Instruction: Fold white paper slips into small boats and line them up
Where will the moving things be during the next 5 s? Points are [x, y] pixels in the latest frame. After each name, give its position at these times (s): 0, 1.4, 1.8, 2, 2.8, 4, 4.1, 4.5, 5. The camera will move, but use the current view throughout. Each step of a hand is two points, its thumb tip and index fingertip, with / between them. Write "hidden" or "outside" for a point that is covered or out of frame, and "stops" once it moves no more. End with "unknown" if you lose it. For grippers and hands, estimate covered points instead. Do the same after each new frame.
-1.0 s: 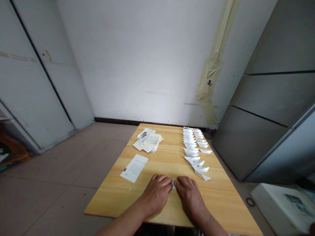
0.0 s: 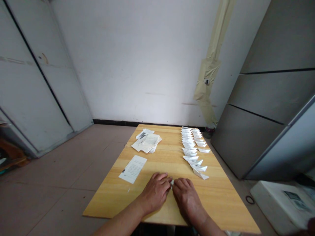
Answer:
small folded white paper boat: [172, 183] [174, 175] stops
left hand: [167, 189]/[173, 188] [173, 174]/[173, 177] [174, 171]/[171, 177] [172, 170]/[172, 168] [175, 177]/[176, 169] [173, 174]/[172, 172] stops
right hand: [176, 191]/[170, 191] [174, 175]/[175, 179] [173, 171]/[175, 178] [174, 170]/[175, 176] [176, 170]/[175, 170] [172, 174]/[174, 172] [172, 175]/[174, 173] [172, 176]/[174, 173] [174, 176]/[176, 167]

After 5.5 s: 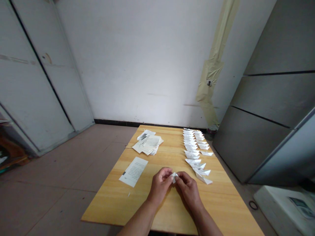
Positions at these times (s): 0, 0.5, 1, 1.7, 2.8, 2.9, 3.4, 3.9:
left hand: [174, 177]/[173, 174] [173, 177]/[175, 177] [172, 176]/[173, 177] [167, 170]/[167, 173] [169, 175]/[166, 168] [169, 175]/[166, 167] [170, 177]/[168, 169] [172, 178]/[170, 181]
right hand: [175, 176]/[174, 180] [174, 177]/[174, 180] [176, 176]/[176, 181] [180, 173]/[181, 176] [178, 174]/[179, 176] [175, 176]/[177, 174] [173, 178]/[175, 183] [176, 177]/[177, 183]

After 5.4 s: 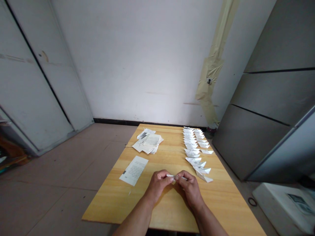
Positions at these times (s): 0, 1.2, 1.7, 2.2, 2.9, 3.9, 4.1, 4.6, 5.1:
small folded white paper boat: [174, 178] [173, 174] [172, 176] [200, 161] [205, 153] [206, 151] stops
white printed paper slip: [134, 170] [134, 170] [134, 170] [134, 170] [134, 170] [134, 170] [134, 170] [134, 170] [139, 164]
left hand: [174, 178]/[171, 183] [175, 176]/[171, 179] [176, 179]/[168, 183] [178, 183]/[176, 184] [175, 184]/[175, 184] [170, 175]/[173, 171] [156, 152]/[159, 148] [152, 148]/[155, 144] [136, 182]/[144, 169]
right hand: [176, 176]/[179, 181] [180, 180]/[178, 172] [179, 178]/[175, 175] [205, 165]/[202, 163] [210, 155]/[208, 157] [188, 155]/[183, 154] [171, 166]/[169, 168] [166, 170]/[166, 174] [166, 170]/[166, 175]

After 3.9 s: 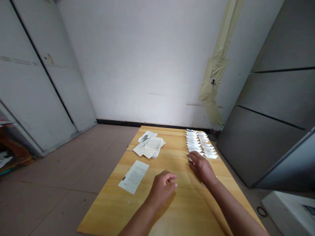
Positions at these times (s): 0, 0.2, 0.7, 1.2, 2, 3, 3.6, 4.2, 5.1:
white printed paper slip: [134, 176] [134, 176] [134, 176] [138, 173] [163, 176] [165, 173] [166, 175] [172, 185] [170, 181]
left hand: [172, 183]/[176, 178] [158, 157]/[160, 152] [153, 152]/[156, 148] [137, 189]/[144, 174] [162, 174]/[170, 172] [165, 185]/[169, 175] [160, 180]/[167, 175] [169, 192]/[172, 199] [165, 188]/[171, 184]
right hand: [192, 160]/[187, 159] [174, 172]/[171, 174] [168, 176]/[168, 181] [168, 176]/[168, 181] [172, 178]/[165, 171] [168, 176]/[165, 179] [167, 184]/[164, 181] [181, 192]/[178, 194] [179, 177]/[176, 170]

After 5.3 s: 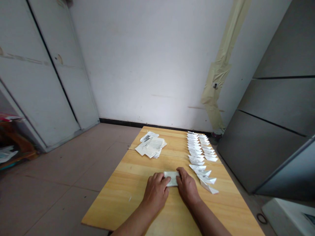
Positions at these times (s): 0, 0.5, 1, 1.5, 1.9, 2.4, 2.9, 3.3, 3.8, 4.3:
right hand: [180, 176]/[176, 171] [179, 173]/[176, 170] [179, 173]/[175, 169] [179, 173]/[175, 169] [178, 173]/[175, 170] [178, 174]/[175, 170] [177, 174]/[176, 177] [181, 176]/[179, 178] [176, 187]/[172, 189] [180, 191]/[177, 194]

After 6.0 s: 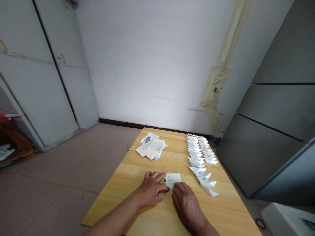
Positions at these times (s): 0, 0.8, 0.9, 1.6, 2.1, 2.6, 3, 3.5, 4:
left hand: [164, 195]/[168, 192] [158, 194]/[165, 191] [159, 194]/[165, 191] [159, 177]/[164, 178] [166, 188]/[165, 182] [169, 198]/[170, 186] [167, 190]/[169, 187] [166, 185]/[168, 186] [166, 183]/[168, 187]
right hand: [176, 192]/[172, 195] [182, 184]/[180, 189] [183, 180]/[178, 179] [180, 182]/[178, 186] [179, 186]/[173, 183] [183, 183]/[179, 170] [175, 191]/[169, 189] [177, 189]/[171, 181] [176, 189]/[170, 185]

